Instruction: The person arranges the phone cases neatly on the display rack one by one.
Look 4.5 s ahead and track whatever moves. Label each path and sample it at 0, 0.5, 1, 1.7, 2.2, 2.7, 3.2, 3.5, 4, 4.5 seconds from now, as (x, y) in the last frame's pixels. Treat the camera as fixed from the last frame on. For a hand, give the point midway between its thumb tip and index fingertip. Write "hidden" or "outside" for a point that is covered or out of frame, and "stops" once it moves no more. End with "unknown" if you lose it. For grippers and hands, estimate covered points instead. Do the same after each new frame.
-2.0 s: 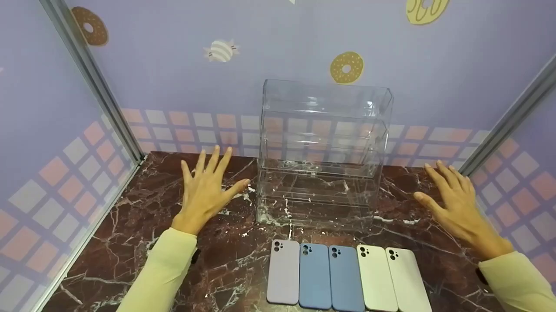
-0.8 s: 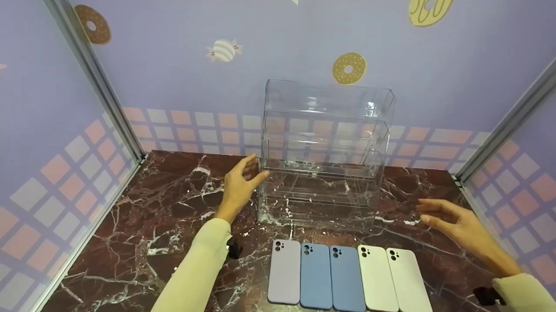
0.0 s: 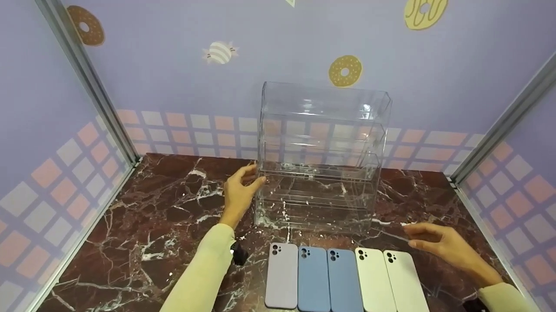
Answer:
cream white phone case: (406, 283) (406, 283) (406, 283) (408, 281) (407, 280) (410, 279) (412, 263) (407, 234) (385, 186) (374, 144)
right hand: (404, 233) (402, 242) (399, 259) (405, 260) (404, 255) (410, 248) (420, 233) (420, 210) (401, 164) (392, 121)

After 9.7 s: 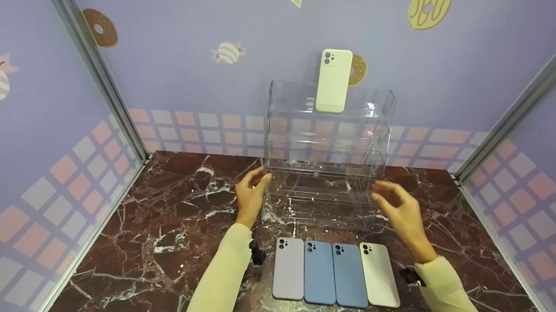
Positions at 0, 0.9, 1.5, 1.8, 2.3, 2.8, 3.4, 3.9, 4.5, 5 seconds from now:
cream white phone case: (380, 275) (380, 275) (379, 274) (381, 274) (381, 274) (386, 259) (379, 218) (368, 180) (362, 155) (358, 120)
right hand: (372, 187) (372, 240) (377, 251) (379, 253) (383, 245) (393, 230) (393, 197) (383, 158) (379, 133) (373, 97)

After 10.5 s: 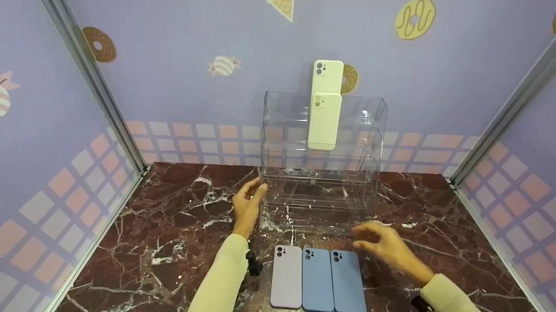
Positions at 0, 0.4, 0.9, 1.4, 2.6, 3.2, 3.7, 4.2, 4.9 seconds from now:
blue phone case: (347, 282) (347, 282) (347, 282) (348, 281) (351, 259) (351, 217) (347, 184) (339, 158) (332, 140)
right hand: (349, 234) (345, 251) (345, 258) (347, 255) (356, 229) (364, 193) (361, 160) (353, 134) (343, 114)

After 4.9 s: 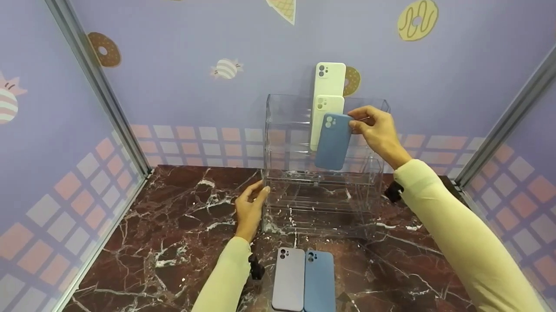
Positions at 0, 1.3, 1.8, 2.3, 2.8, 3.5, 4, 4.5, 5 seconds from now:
blue phone case: (334, 142) (325, 153) stops
blue phone case: (320, 283) (320, 283) (320, 283) (320, 283) (320, 283) (320, 283) (320, 283) (320, 283) (325, 272)
right hand: (346, 116) (333, 129) (335, 130) (344, 148) (340, 190) (324, 241) (320, 259) (324, 261) (324, 246)

